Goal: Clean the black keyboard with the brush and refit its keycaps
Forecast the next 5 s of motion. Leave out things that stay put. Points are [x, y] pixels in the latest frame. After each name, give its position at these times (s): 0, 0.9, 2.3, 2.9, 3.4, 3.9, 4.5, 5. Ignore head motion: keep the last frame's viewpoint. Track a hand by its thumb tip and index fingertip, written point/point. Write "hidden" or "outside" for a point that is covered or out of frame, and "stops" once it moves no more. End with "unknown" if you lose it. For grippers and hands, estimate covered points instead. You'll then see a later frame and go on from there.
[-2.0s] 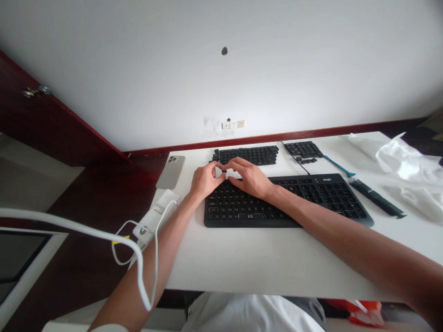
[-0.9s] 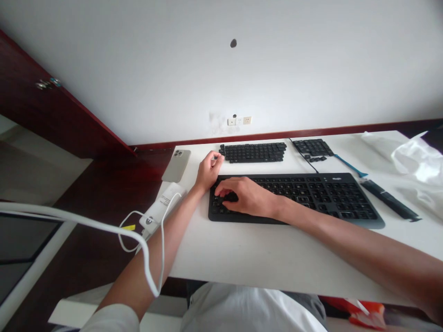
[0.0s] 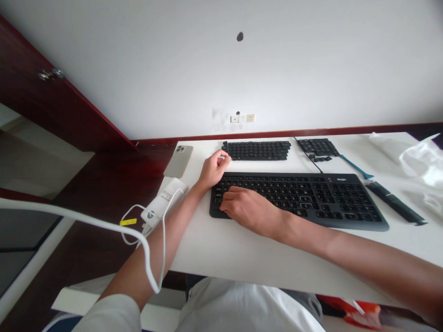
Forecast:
left hand: [231, 158]/[227, 162] [230, 157]/[227, 163] [224, 158]/[225, 159] [222, 159]/[224, 157] [222, 160]/[225, 157] [237, 163]/[235, 162] [238, 164]/[236, 166] [234, 160]/[232, 165]
right hand: [226, 209]/[228, 215] [223, 205]/[218, 208] [228, 206]/[225, 210] [245, 160]/[239, 153] [241, 166]/[235, 164] [240, 167]/[239, 166] stops

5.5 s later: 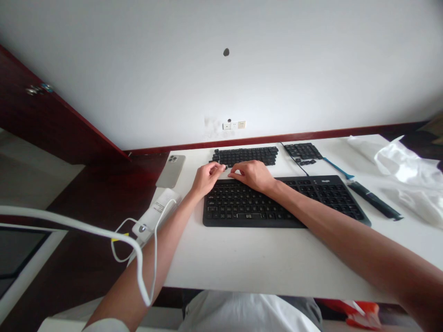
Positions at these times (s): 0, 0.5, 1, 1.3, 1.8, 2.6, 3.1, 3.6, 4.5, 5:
left hand: [225, 167]/[224, 173] [229, 172]/[227, 178] [215, 162]/[215, 166] [208, 162]/[206, 153] [212, 162]/[213, 160] [210, 167]/[214, 162] [226, 170]/[227, 166] [231, 173]/[229, 170] [223, 172]/[220, 173] [223, 172]/[220, 174]
right hand: [229, 173]/[233, 175] [227, 176]/[231, 176] [229, 175]/[230, 172] [232, 172]/[225, 163] [232, 172]/[230, 174] [241, 175]/[233, 180] [236, 168]/[235, 170] [232, 170]/[232, 172] [231, 177]/[223, 175] [224, 213]/[216, 213]

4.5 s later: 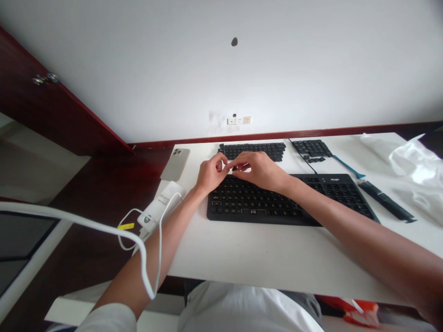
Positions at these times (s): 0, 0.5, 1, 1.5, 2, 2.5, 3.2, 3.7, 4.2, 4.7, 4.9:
right hand: [237, 172]/[229, 170] [228, 207]/[220, 208] [227, 212]/[227, 214] [228, 209]/[229, 216] [229, 209]/[227, 214] [231, 210]/[224, 211] [230, 209]/[227, 213] [231, 211]/[231, 218] [227, 213]/[231, 220] [246, 160]/[237, 156] [246, 164]/[235, 158]

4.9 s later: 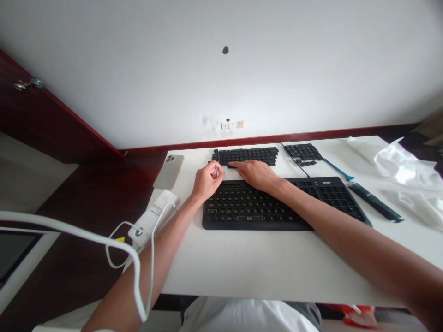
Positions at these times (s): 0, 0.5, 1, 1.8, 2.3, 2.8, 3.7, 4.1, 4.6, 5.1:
small black keycap: [230, 166] [236, 174] [235, 175] hidden hidden hidden hidden hidden hidden hidden
right hand: [241, 170]/[230, 164] [238, 174]/[238, 177] [238, 175]/[238, 178] [233, 209]/[226, 209] [233, 217]/[226, 222] [231, 217]/[227, 220] [233, 216]/[224, 215] [233, 215]/[225, 215] [232, 215]/[229, 219] [233, 217]/[230, 223]

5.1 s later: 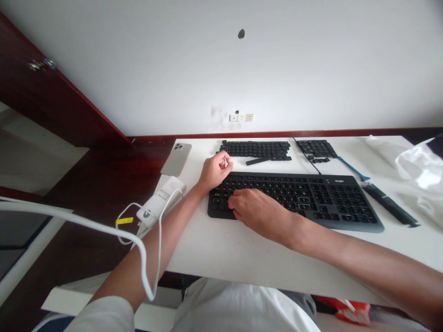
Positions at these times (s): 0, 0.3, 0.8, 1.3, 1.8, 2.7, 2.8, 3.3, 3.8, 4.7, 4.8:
right hand: [239, 207]/[235, 213] [236, 207]/[233, 212] [239, 207]/[233, 209] [238, 206]/[235, 211] [237, 210]/[232, 211] [238, 210]/[235, 214] [238, 209]/[234, 213] [237, 210]/[232, 212] [243, 215]/[240, 219] [251, 183]/[245, 185] [259, 170]/[254, 171]

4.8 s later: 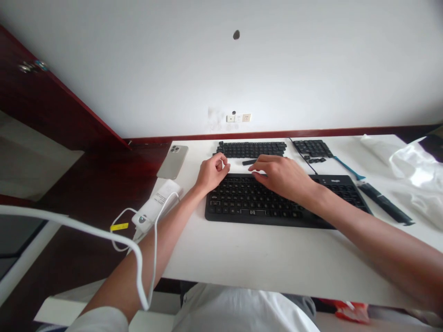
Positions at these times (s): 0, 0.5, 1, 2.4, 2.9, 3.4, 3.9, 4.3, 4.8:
long black spacebar keycap: [251, 161] [250, 163] [250, 169] [256, 210] [253, 211] [253, 212] [251, 210] hidden hidden
left hand: [228, 166]/[224, 168] [228, 166]/[224, 168] [228, 166]/[224, 168] [228, 166]/[224, 168] [228, 166]/[224, 168] [230, 168]/[227, 170] [247, 210]/[237, 207] stops
right hand: [256, 171]/[251, 173] [260, 165]/[253, 164] [257, 168]/[251, 170] [259, 211]/[248, 212] [259, 210]/[249, 211] [260, 212]/[249, 212] [260, 211]/[254, 215] [263, 202]/[258, 205] [262, 212]/[261, 210]

